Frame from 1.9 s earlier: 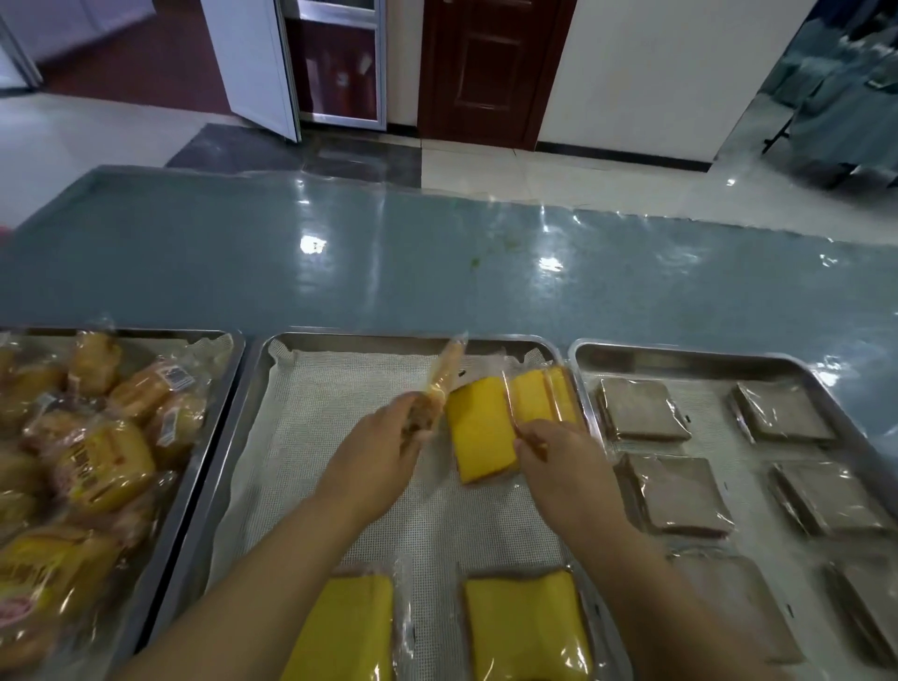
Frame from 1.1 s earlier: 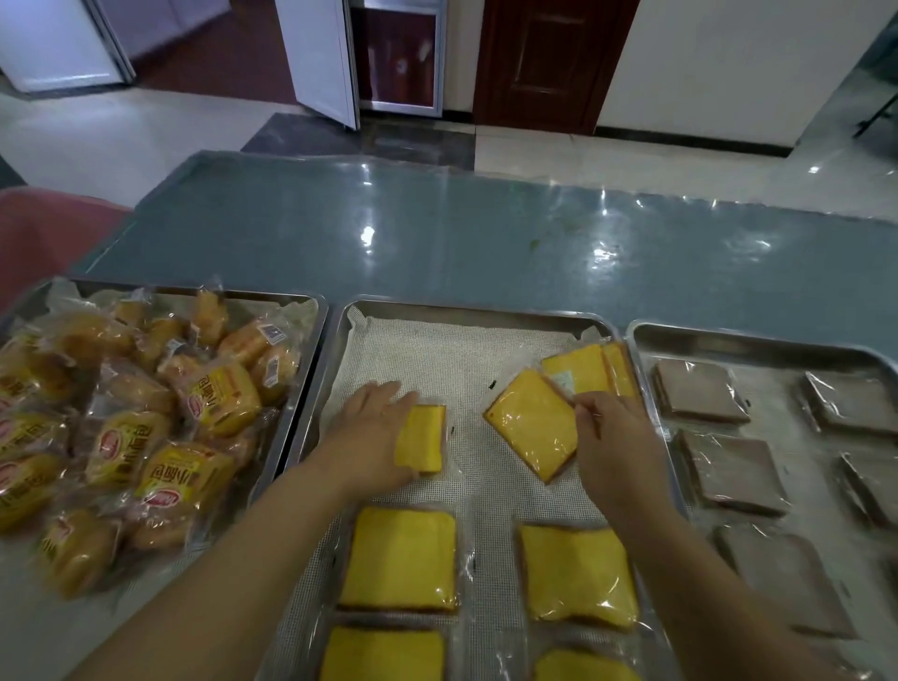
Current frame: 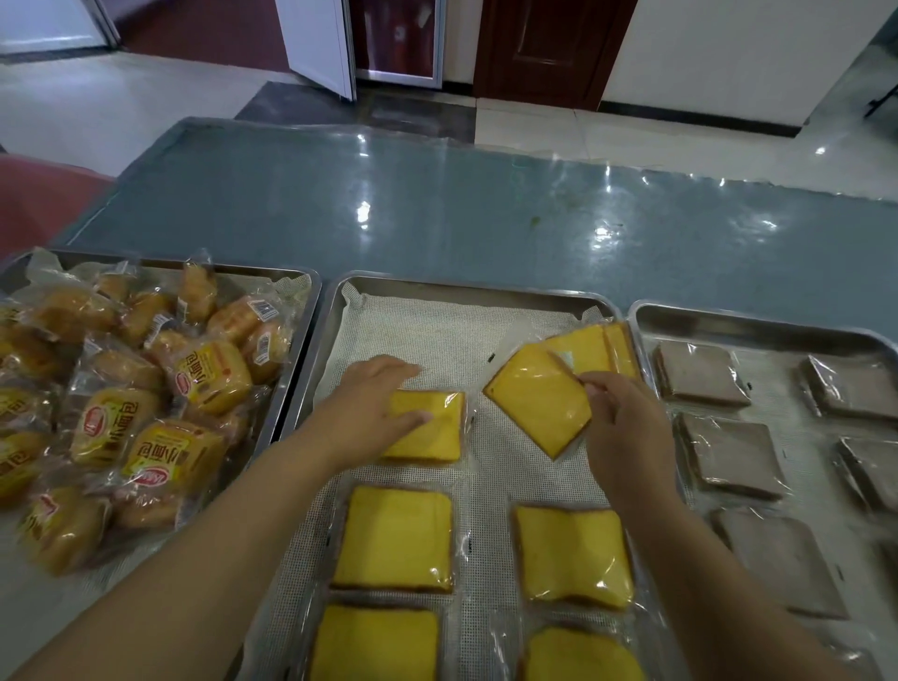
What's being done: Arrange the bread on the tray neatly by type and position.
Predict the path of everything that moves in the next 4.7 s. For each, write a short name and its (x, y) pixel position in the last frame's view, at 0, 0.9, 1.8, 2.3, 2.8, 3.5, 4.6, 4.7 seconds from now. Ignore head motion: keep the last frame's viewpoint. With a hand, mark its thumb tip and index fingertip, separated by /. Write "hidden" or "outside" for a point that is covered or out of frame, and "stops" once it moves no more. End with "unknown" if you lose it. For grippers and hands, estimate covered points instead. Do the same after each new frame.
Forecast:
wrapped yellow bread slice: (539, 399) (415, 336) stops
wrapped yellow bread slice: (581, 352) (575, 368) (521, 396) (537, 428) (549, 433) (562, 443) stops
wrapped yellow bread slice: (617, 351) (617, 351) (617, 351) (617, 351) (608, 354) (555, 366) (543, 347) (544, 347)
left hand: (432, 408)/(424, 356) (385, 338)/(369, 326) (477, 336)/(498, 347) (503, 454)/(505, 426) (515, 451)/(513, 388) (438, 361)/(438, 344) (425, 371)/(427, 304) (439, 378)/(437, 316)
right hand: (596, 384)/(585, 374) (562, 370)/(573, 349) (551, 439)/(540, 396) (635, 427)/(608, 369) (651, 355)/(641, 338) (603, 318)/(589, 296) (535, 378)/(527, 322) (531, 387)/(530, 334)

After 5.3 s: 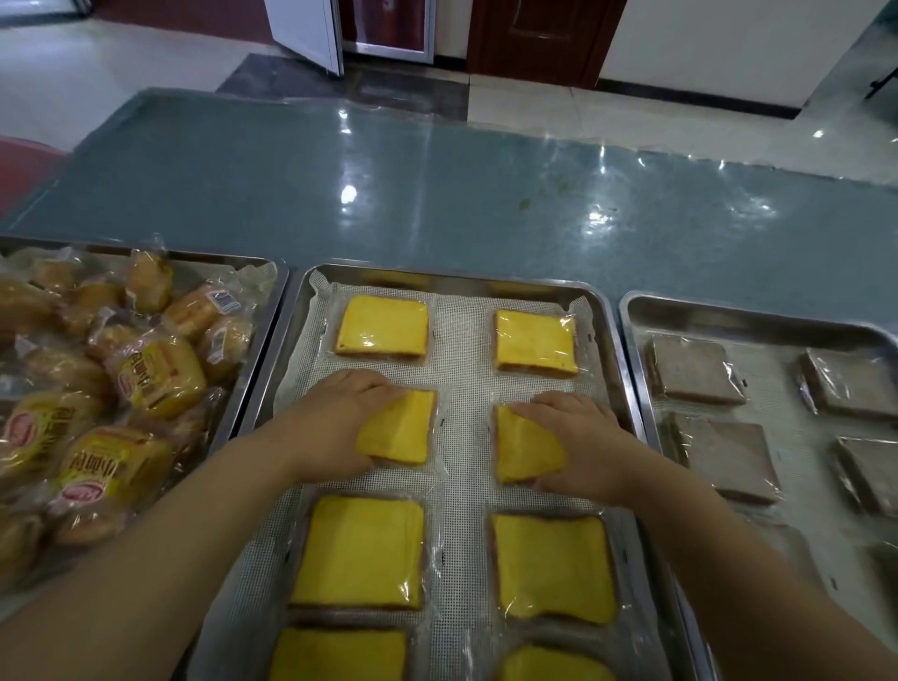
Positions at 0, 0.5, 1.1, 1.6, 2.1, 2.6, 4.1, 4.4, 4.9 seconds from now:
wrapped yellow bread slice: (389, 425) (375, 420) (367, 422) stops
wrapped yellow bread slice: (361, 550) (361, 550) (370, 550) (365, 539) (348, 537) (337, 542) stops
wrapped yellow bread slice: (338, 657) (338, 657) (338, 657) (338, 657) (338, 657) (344, 660) outside stops
wrapped yellow bread slice: (556, 666) (556, 666) (556, 666) (556, 666) (556, 666) (553, 662) outside stops
left hand: (389, 460)/(412, 374) (366, 460)/(393, 376) (390, 617)/(410, 512) (371, 601)/(405, 505) (353, 600)/(378, 502) outside/(363, 649) outside outside outside
right hand: (523, 480)/(506, 389) (529, 477)/(515, 388) (526, 587)/(515, 512) (535, 611)/(518, 524) (541, 617)/(528, 522) outside/(539, 671) outside outside outside

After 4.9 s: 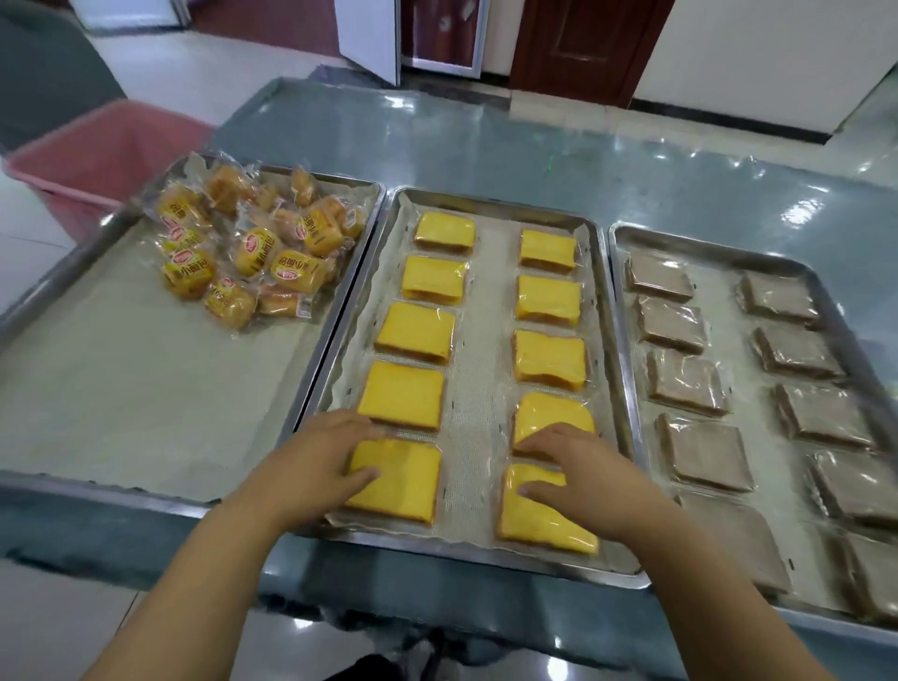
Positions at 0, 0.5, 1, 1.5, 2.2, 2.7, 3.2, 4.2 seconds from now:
packaged small bun: (230, 302) (230, 302) (235, 303) (220, 319) (215, 346) (237, 392) (245, 421) (238, 460)
packaged small bun: (188, 272) (188, 272) (188, 272) (188, 272) (188, 272) (193, 270) (138, 379) (143, 445)
left hand: (387, 473)/(392, 429) (223, 385)/(228, 376) (210, 295)/(218, 286) (189, 299)/(193, 313) (163, 319)/(162, 336) (181, 268)/(181, 277) (110, 362)/(122, 354) (113, 428)/(134, 389)
right hand: (514, 482)/(508, 435) (340, 400)/(353, 365) (246, 321)/(271, 310) (234, 307)/(231, 310) (248, 338)/(223, 341) (259, 380)/(248, 390) (260, 403)/(260, 395) (254, 426)/(264, 404)

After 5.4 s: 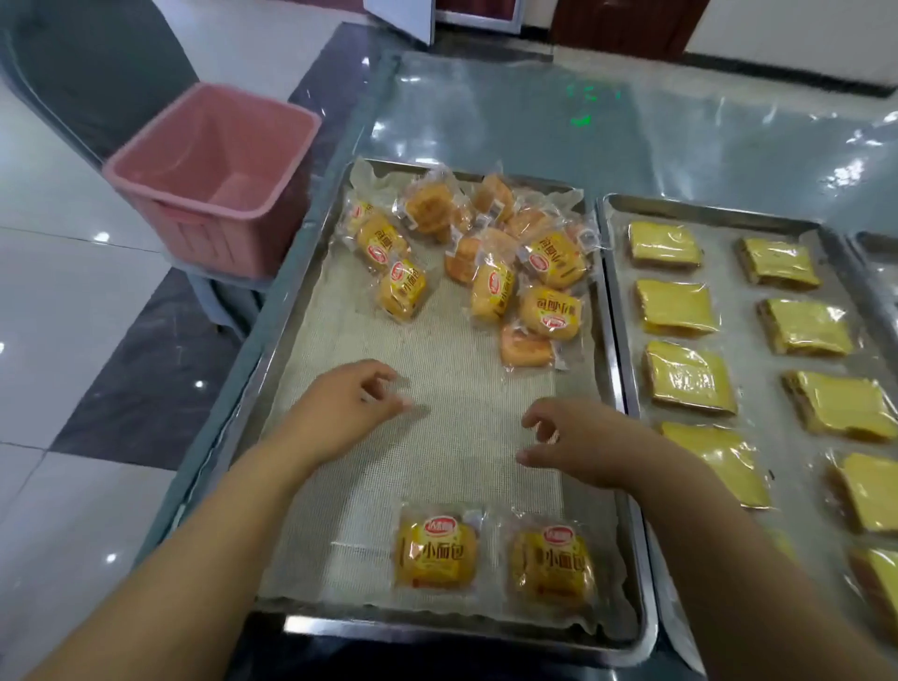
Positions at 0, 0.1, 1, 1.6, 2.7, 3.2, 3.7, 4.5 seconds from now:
packaged small bun: (403, 286) (403, 286) (391, 342) (334, 504) (330, 541) (341, 547) (332, 551) (332, 551)
packaged small bun: (550, 312) (550, 312) (541, 330) (525, 419) (534, 462) (528, 468) (537, 448) (551, 462)
left hand: (414, 399)/(405, 375) (407, 333)/(380, 310) (366, 329)/(368, 330) (306, 477)/(308, 435) (347, 515)/(332, 465) (388, 492)/(388, 461) (448, 505)/(458, 478) (494, 288)/(467, 276)
right hand: (513, 455)/(516, 418) (511, 426)/(515, 391) (522, 337)/(552, 302) (496, 435)/(530, 396) (521, 448)/(543, 402) (522, 460)/(561, 443) (534, 476)/(525, 409) (525, 364)/(533, 295)

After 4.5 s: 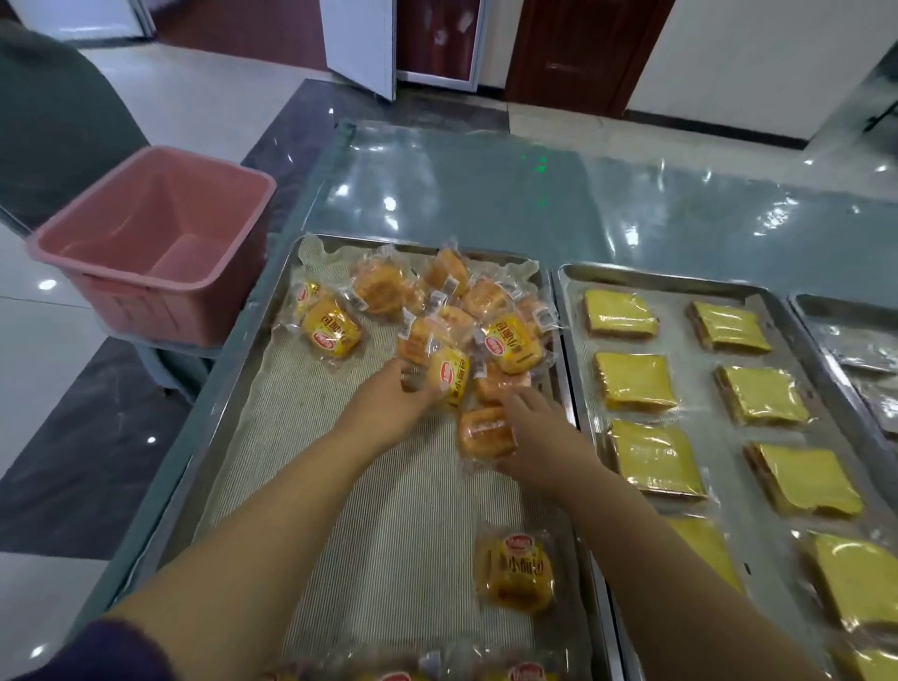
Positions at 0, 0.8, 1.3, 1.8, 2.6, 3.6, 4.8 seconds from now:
packaged small bun: (448, 375) (401, 535) (408, 573) stops
packaged small bun: (487, 431) (498, 455) (500, 455) (435, 491) (291, 578) stops
packaged small bun: (330, 327) (330, 327) (330, 327) (330, 327) (330, 327) (330, 327) (339, 391)
packaged small bun: (511, 341) (511, 341) (511, 341) (511, 341) (511, 341) (511, 341) (498, 391)
left hand: (447, 379)/(420, 362) (369, 495)/(379, 503) (401, 522)/(406, 499) (413, 483)/(406, 457) (271, 562)/(237, 571) (351, 448)/(335, 415) (328, 383)/(323, 365)
right hand: (485, 458)/(490, 381) (487, 472)/(504, 437) (508, 456)/(502, 431) (469, 449)/(443, 486) (417, 528)/(416, 506) (449, 463)/(454, 441) (491, 404)/(525, 356)

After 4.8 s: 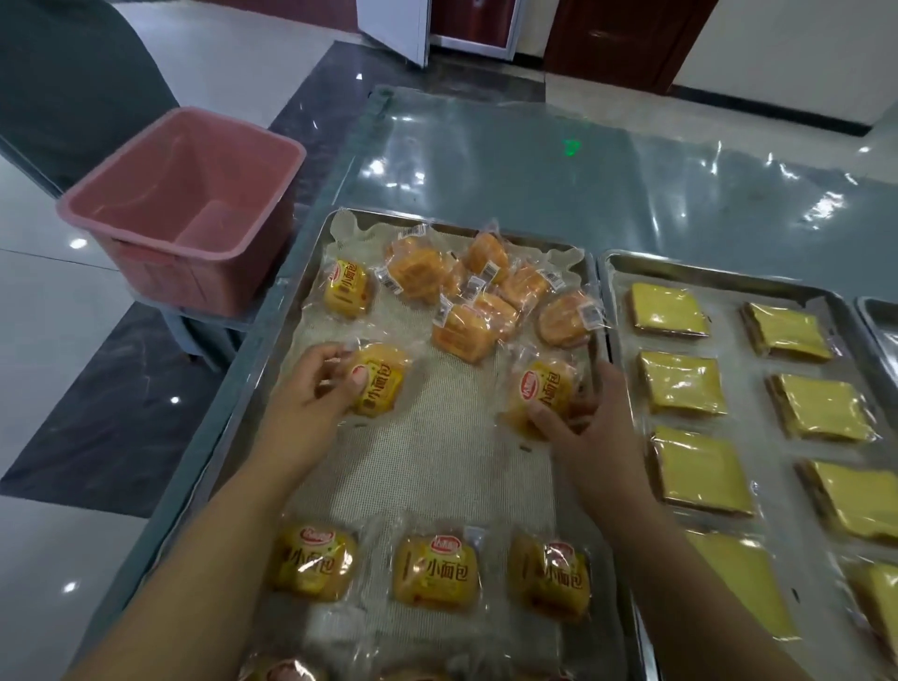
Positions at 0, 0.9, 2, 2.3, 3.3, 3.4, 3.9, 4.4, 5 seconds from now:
packaged small bun: (373, 378) (426, 446) (448, 467) stops
packaged small bun: (543, 389) (524, 465) (551, 469) stops
packaged small bun: (463, 331) (463, 331) (464, 343) (438, 376) (352, 407) (355, 417) (351, 414) (349, 423) (337, 459)
packaged small bun: (540, 380) (540, 380) (536, 376) (539, 382) (507, 367) (491, 371) (460, 363) (425, 372) (416, 359)
left hand: (363, 369)/(359, 350) (439, 472)/(434, 402) (457, 341)/(470, 302) (438, 396)/(436, 371) (367, 358)/(311, 357) (359, 367)/(316, 384) (360, 406)/(343, 375) (345, 444)/(359, 368) (331, 479)/(358, 412)
right hand: (535, 403)/(574, 354) (532, 484)/(508, 422) (533, 390)/(539, 337) (535, 405)/(554, 343) (495, 390)/(516, 353) (490, 367)/(490, 365) (476, 344)/(462, 360) (475, 385)/(497, 329) (418, 375)/(418, 331)

